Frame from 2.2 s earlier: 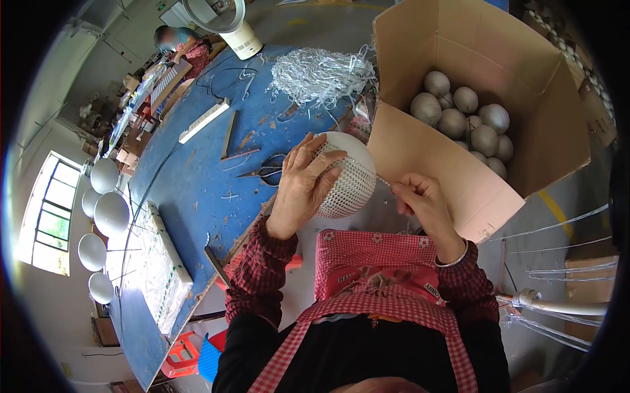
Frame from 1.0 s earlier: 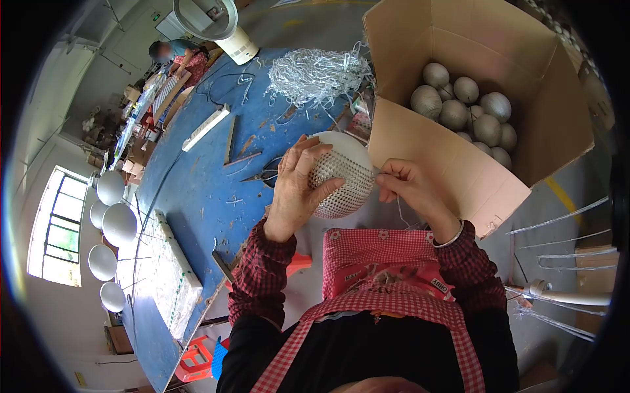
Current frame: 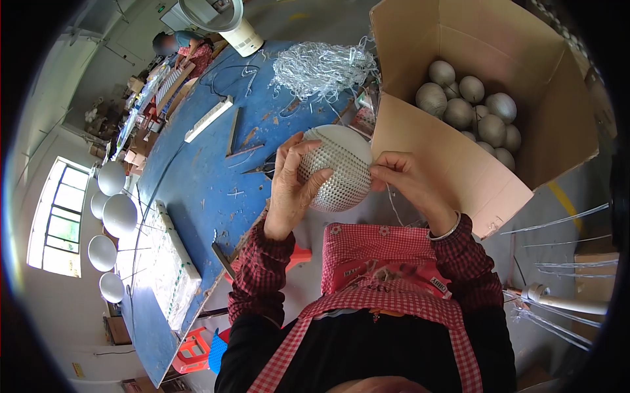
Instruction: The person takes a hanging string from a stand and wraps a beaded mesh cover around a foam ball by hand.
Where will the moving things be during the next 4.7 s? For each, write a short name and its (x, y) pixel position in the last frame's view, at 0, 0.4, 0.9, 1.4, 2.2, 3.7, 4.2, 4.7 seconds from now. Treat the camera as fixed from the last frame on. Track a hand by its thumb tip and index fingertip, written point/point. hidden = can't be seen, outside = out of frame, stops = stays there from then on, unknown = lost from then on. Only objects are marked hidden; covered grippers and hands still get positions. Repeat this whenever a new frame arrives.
silver beaded string: (375, 169) (379, 168) (380, 165) (378, 164) (379, 164) (376, 153) stops
left hand: (335, 179)/(314, 140) (352, 188)/(315, 140) (344, 183)/(312, 141) (344, 183)/(311, 143) (336, 186)/(301, 147) (317, 179)/(297, 152) (313, 179)/(294, 154) (317, 182)/(293, 157)
right hand: (373, 169)/(372, 179) (378, 167)/(380, 179) (379, 166)/(379, 175) (377, 166)/(377, 175) (381, 163)/(383, 175) (377, 153)/(381, 165) (379, 152)/(382, 164) (375, 154)/(377, 165)

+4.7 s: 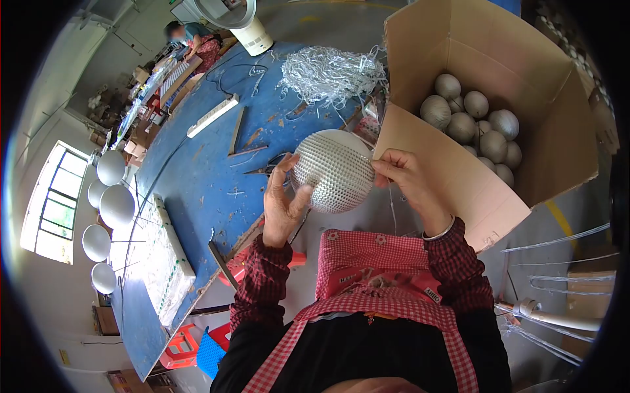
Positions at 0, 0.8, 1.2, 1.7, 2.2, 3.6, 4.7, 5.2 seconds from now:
white foam ball partly covered in silver beads: (333, 171) (325, 214) (345, 244) (353, 250) (353, 248) (344, 243) (341, 241) (340, 246)
silver beaded string: (374, 163) (364, 209) (374, 244) (380, 248) (378, 254) (371, 246) (362, 250) (362, 260)
left hand: (316, 186)/(294, 159) (315, 246)/(278, 214) (355, 272)/(302, 236) (343, 265)/(316, 236) (349, 263)/(325, 234) (337, 258)/(316, 223) (343, 260)/(330, 222) (343, 269)/(348, 240)
right hand: (376, 161)/(377, 173) (364, 210)/(366, 219) (376, 244)/(377, 251) (381, 247)/(381, 255) (379, 252)/(379, 260) (372, 246)/(372, 253) (364, 249)/(364, 257) (362, 261)/(364, 268)

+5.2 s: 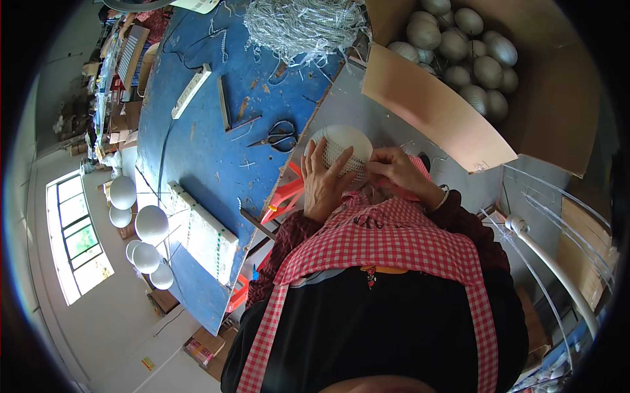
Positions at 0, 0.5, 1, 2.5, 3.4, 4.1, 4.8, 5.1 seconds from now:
white foam ball partly covered in silver beads: (344, 155) (342, 158) (338, 158) (332, 155) stops
silver beaded string: (366, 165) (362, 162) (358, 165) (355, 166) stops
left hand: (350, 175)/(350, 149) (344, 173)/(347, 150) (337, 173)/(345, 155) (339, 175)/(343, 155) (339, 175)/(336, 147) (343, 172)/(333, 135) (331, 177)/(321, 142) (337, 176)/(328, 142)
right hand: (367, 167)/(369, 173) (364, 162)/(367, 171) (359, 167)/(363, 173) (356, 170)/(360, 176) (356, 163)/(359, 169) stops

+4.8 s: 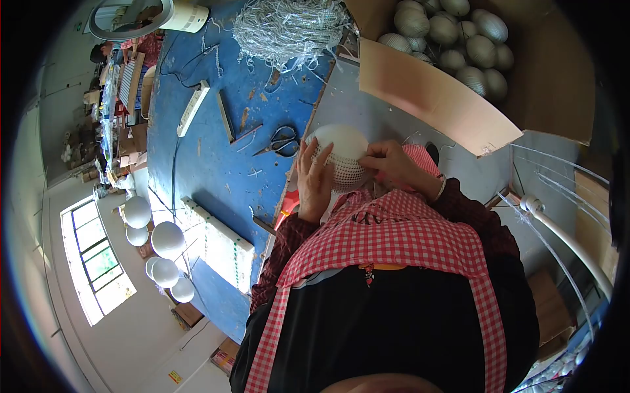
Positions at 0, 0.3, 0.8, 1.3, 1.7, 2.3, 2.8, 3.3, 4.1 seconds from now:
silver beaded string: (359, 161) (363, 161) (364, 158) (360, 154) (363, 152) (360, 150) (355, 153) (360, 146) (357, 147)
left hand: (345, 178)/(330, 144) (350, 176)/(337, 144) (345, 177)/(337, 149) (338, 172)/(335, 149) (341, 172)/(343, 151) (347, 171)/(347, 146) (338, 167)/(327, 139) (341, 167)/(338, 145) (349, 162)/(342, 135)
right hand: (362, 161)/(365, 165) (365, 162)/(368, 167) (366, 161)/(369, 166) (363, 155)/(370, 161) (366, 154)/(370, 158) (361, 152)/(368, 156) (359, 153)/(364, 159) (362, 146)/(368, 152) (359, 149)/(364, 155)

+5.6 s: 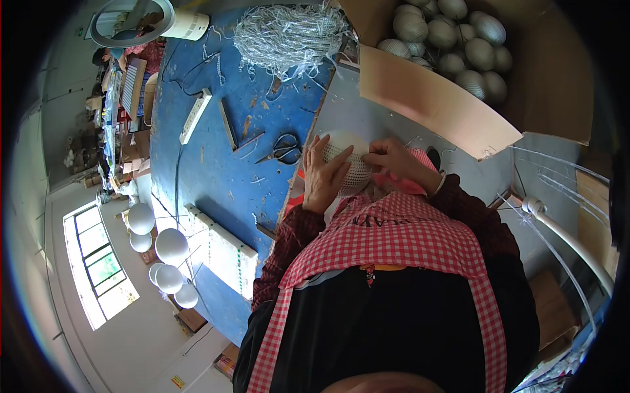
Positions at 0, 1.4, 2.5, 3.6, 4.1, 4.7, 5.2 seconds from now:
left hand: (349, 166)/(350, 147) (345, 170)/(346, 148) (339, 169)/(337, 150) (346, 173)/(334, 141) (349, 174)/(340, 149) (353, 169)/(351, 153) (357, 169)/(351, 150)

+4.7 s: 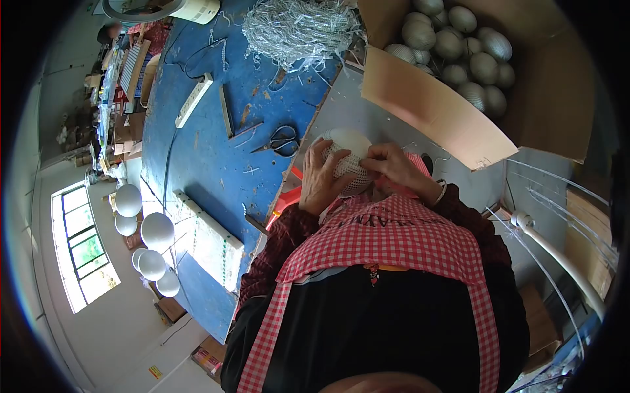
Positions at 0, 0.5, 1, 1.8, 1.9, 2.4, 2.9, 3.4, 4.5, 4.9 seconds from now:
white foam ball partly covered in silver beads: (345, 160) (346, 157) (348, 159) (344, 158) (345, 159) (341, 159) (344, 159) (351, 157) (362, 152) (361, 151)
silver beaded string: (360, 162) (363, 160) (367, 161) (359, 161) (361, 163) (361, 163) (359, 160) (369, 161) (384, 154) (382, 153)
left hand: (347, 168)/(346, 152) (350, 169)/(347, 149) (350, 169)/(349, 145) (357, 172)/(348, 139) (356, 174)/(350, 144) (353, 175)/(349, 155) (355, 171)/(346, 141) (354, 166)/(344, 139) (355, 153)/(359, 141) (356, 154)/(357, 138)
right hand: (363, 163)/(368, 169) (364, 162)/(369, 169) (369, 162)/(372, 169) (361, 161)/(366, 169) (362, 163)/(367, 171) (363, 164)/(369, 172) (362, 162)/(367, 169) (370, 162)/(376, 171) (384, 154)/(390, 164) (383, 153)/(388, 162)

